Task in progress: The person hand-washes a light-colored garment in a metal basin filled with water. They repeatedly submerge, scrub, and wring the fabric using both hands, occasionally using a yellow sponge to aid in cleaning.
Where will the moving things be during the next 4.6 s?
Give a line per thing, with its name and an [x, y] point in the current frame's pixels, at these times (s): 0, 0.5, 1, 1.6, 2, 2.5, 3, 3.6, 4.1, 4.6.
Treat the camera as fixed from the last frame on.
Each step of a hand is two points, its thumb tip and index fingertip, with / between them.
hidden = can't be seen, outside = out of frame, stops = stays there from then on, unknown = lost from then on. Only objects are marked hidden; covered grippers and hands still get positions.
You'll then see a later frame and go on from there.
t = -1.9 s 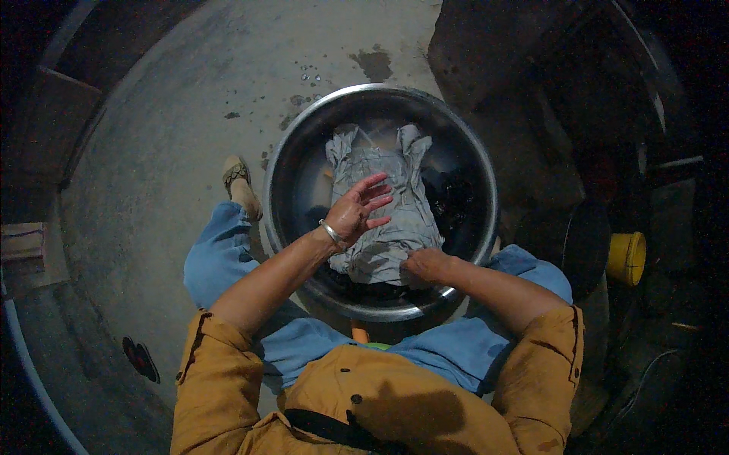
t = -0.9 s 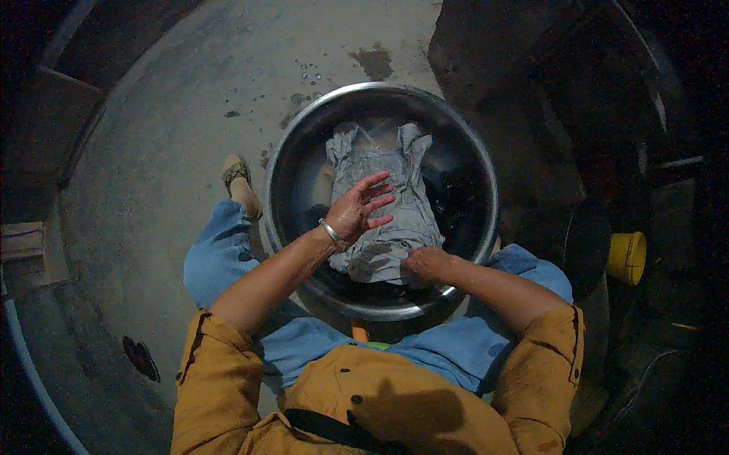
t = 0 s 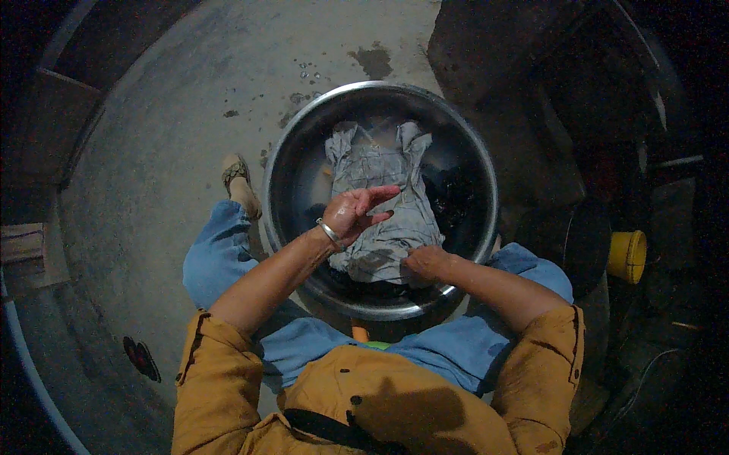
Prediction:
light grey shirt with yellow collar: [390, 205] [390, 212] [390, 213] [386, 205] [386, 205] [385, 204] [386, 213] [386, 208] [374, 213] [379, 225]
left hand: [371, 199]/[356, 212] [369, 196]/[352, 209] [367, 196]/[351, 209] [365, 195]/[351, 206] [365, 193]/[351, 204] [362, 189]/[347, 201] [357, 187]/[341, 198] [343, 181]/[337, 191] [333, 169]/[334, 161] [329, 182]/[325, 180]
right hand: [413, 268]/[412, 263] [415, 269]/[413, 264] [414, 268]/[413, 264] [413, 271]/[410, 263] [412, 268]/[410, 263] [412, 274]/[409, 262] [414, 271]/[410, 263] [415, 273]/[413, 258] [414, 202]/[414, 190] [405, 161]/[413, 161]

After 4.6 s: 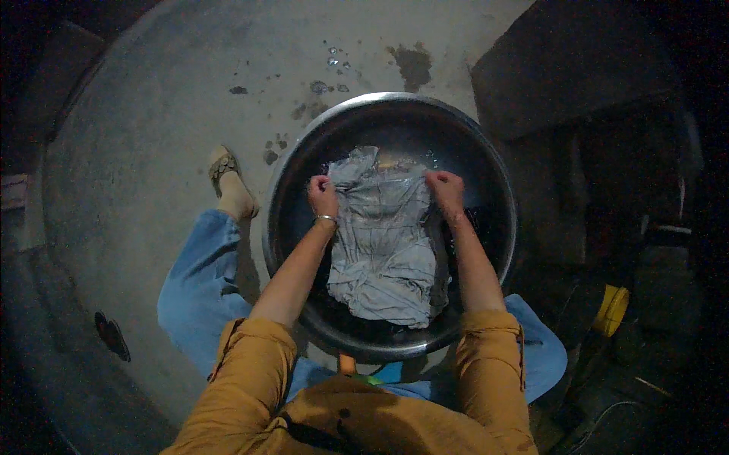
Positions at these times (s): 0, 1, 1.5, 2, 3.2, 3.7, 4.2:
light grey shirt with yellow collar: [383, 239] [387, 236] [379, 238] [400, 256] [386, 235] [394, 249] [386, 234]
left hand: [333, 182]/[328, 178] [361, 190]/[347, 191] [346, 202]/[320, 182] [336, 184]/[356, 183] [352, 175]/[364, 175] [317, 171]/[338, 178] [340, 170]/[354, 175]
right hand: [423, 175]/[429, 174] [435, 174]/[456, 169] [405, 171]/[422, 162] [333, 227]/[338, 219] [403, 143]/[410, 144] [329, 232]/[335, 217] [410, 147]/[426, 145]

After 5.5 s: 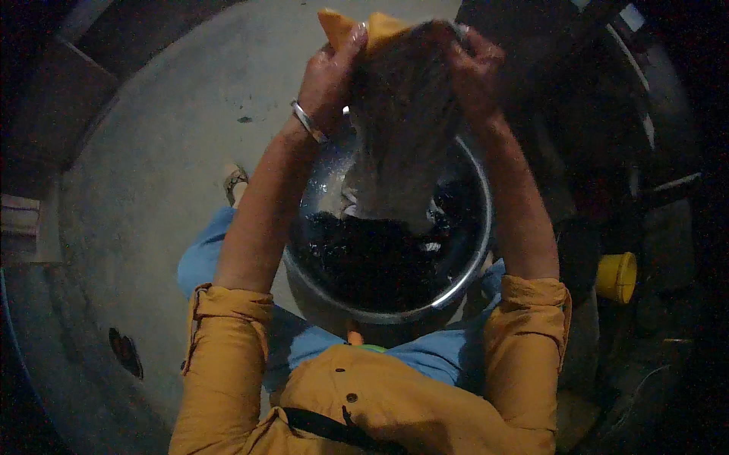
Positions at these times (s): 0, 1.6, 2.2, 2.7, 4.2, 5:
light grey shirt with yellow collar: [401, 119] [379, 213] [378, 210] [375, 212] [386, 218] [377, 215]
left hand: [361, 38]/[371, 52] [360, 183]/[353, 178] [332, 156]/[355, 160] [336, 164]/[334, 166] [338, 165]/[355, 168] [330, 164]/[349, 170]
right hand: [435, 35]/[436, 36] [401, 171]/[410, 152] [326, 203]/[329, 193] [400, 147]/[418, 139] [334, 177]/[339, 177] [314, 196]/[316, 187]

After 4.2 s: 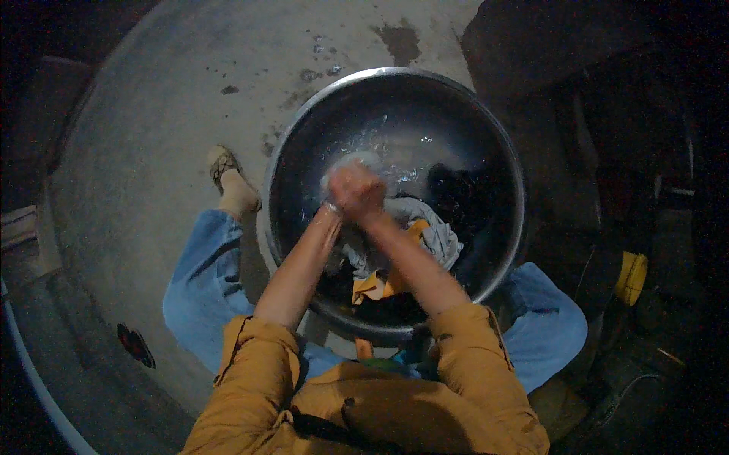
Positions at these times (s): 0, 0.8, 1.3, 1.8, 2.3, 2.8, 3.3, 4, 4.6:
light grey shirt with yellow collar: [401, 227] [391, 223] [387, 205] [402, 218] [384, 211] [409, 219] [407, 204] [401, 203] [389, 200]
left hand: [340, 160]/[362, 163] [329, 155]/[354, 160] [332, 145]/[354, 146] [348, 161]/[362, 160] [331, 142]/[357, 148] [348, 155]/[367, 161] [386, 142]/[371, 141] [366, 258]/[367, 240] [361, 161]/[339, 142]
right hand: [337, 179]/[342, 178] [313, 210]/[315, 197] [411, 125]/[432, 120] [331, 181]/[335, 175] [378, 146]/[392, 131] [348, 165]/[359, 165] [474, 124]/[479, 120] [441, 274]/[443, 264] [424, 145]/[436, 124]

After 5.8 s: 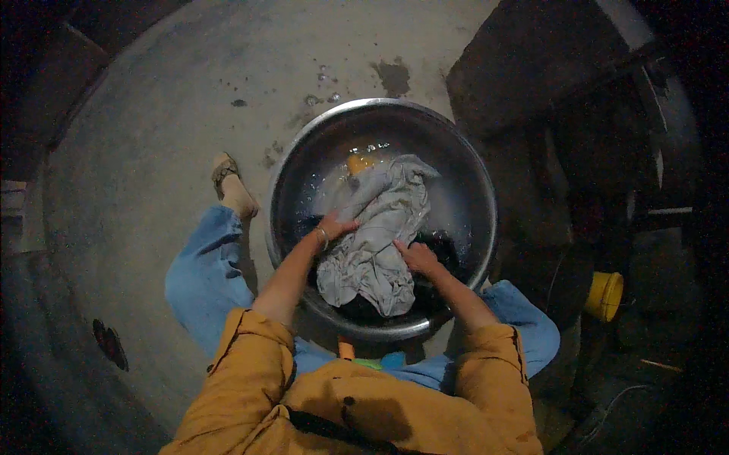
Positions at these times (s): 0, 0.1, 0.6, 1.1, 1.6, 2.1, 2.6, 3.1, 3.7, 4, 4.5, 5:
light grey shirt with yellow collar: [376, 233] [373, 232] [367, 237] [361, 242] [376, 240] [360, 246] [374, 231] [379, 235] [378, 226] [385, 232] [378, 229] [377, 228]
left hand: [356, 221]/[346, 217] [348, 209]/[339, 209] [333, 177]/[331, 170] [330, 166]/[350, 168] [355, 178]/[362, 184] [324, 169]/[348, 174] [349, 166]/[365, 172] [323, 168]/[348, 173] [336, 171]/[361, 176] [326, 169]/[351, 172] [350, 177]/[355, 182] [361, 214]/[373, 167]
right hand: [398, 251]/[408, 245] [405, 237]/[413, 227] [402, 176]/[408, 168] [355, 197]/[361, 184] [395, 161]/[402, 160] [345, 209]/[350, 198] [388, 155]/[405, 152] [328, 215]/[330, 204] [417, 156]/[431, 151] [339, 208]/[343, 197] [416, 156]/[428, 151] [404, 191]/[408, 180]

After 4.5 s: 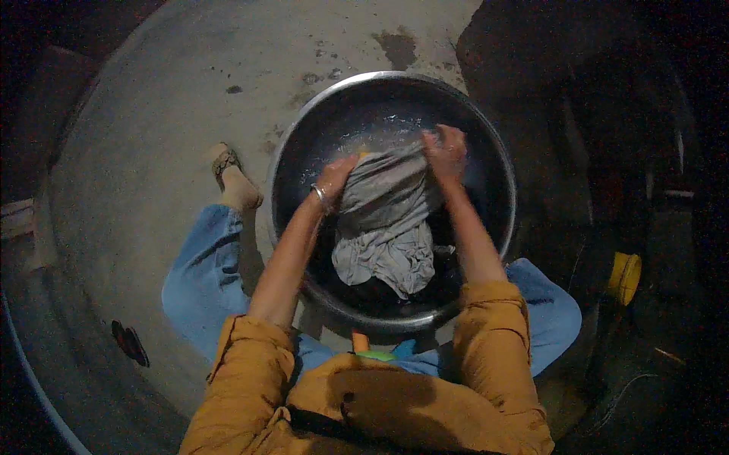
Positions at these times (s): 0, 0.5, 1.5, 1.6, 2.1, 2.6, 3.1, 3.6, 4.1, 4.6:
light grey shirt with yellow collar: [385, 216] [385, 216] [371, 205] [375, 204] [374, 219] [379, 205] [366, 231] [374, 227] [370, 199] [369, 202]
left hand: [354, 159]/[359, 165] [366, 200]/[378, 148] [345, 179]/[345, 175] [346, 176]/[346, 167] [341, 162]/[359, 165] [349, 169]/[355, 177] [355, 159]/[375, 160] [352, 149]/[380, 159] [349, 170]/[366, 177] [347, 171]/[363, 175]
right hand: [425, 135]/[438, 130] [417, 174]/[422, 161] [428, 139]/[437, 135] [433, 136]/[450, 133] [329, 201]/[338, 198] [432, 141]/[444, 138] [348, 166]/[355, 171] [351, 137]/[373, 151] [434, 130]/[446, 121] [413, 143]/[425, 139]

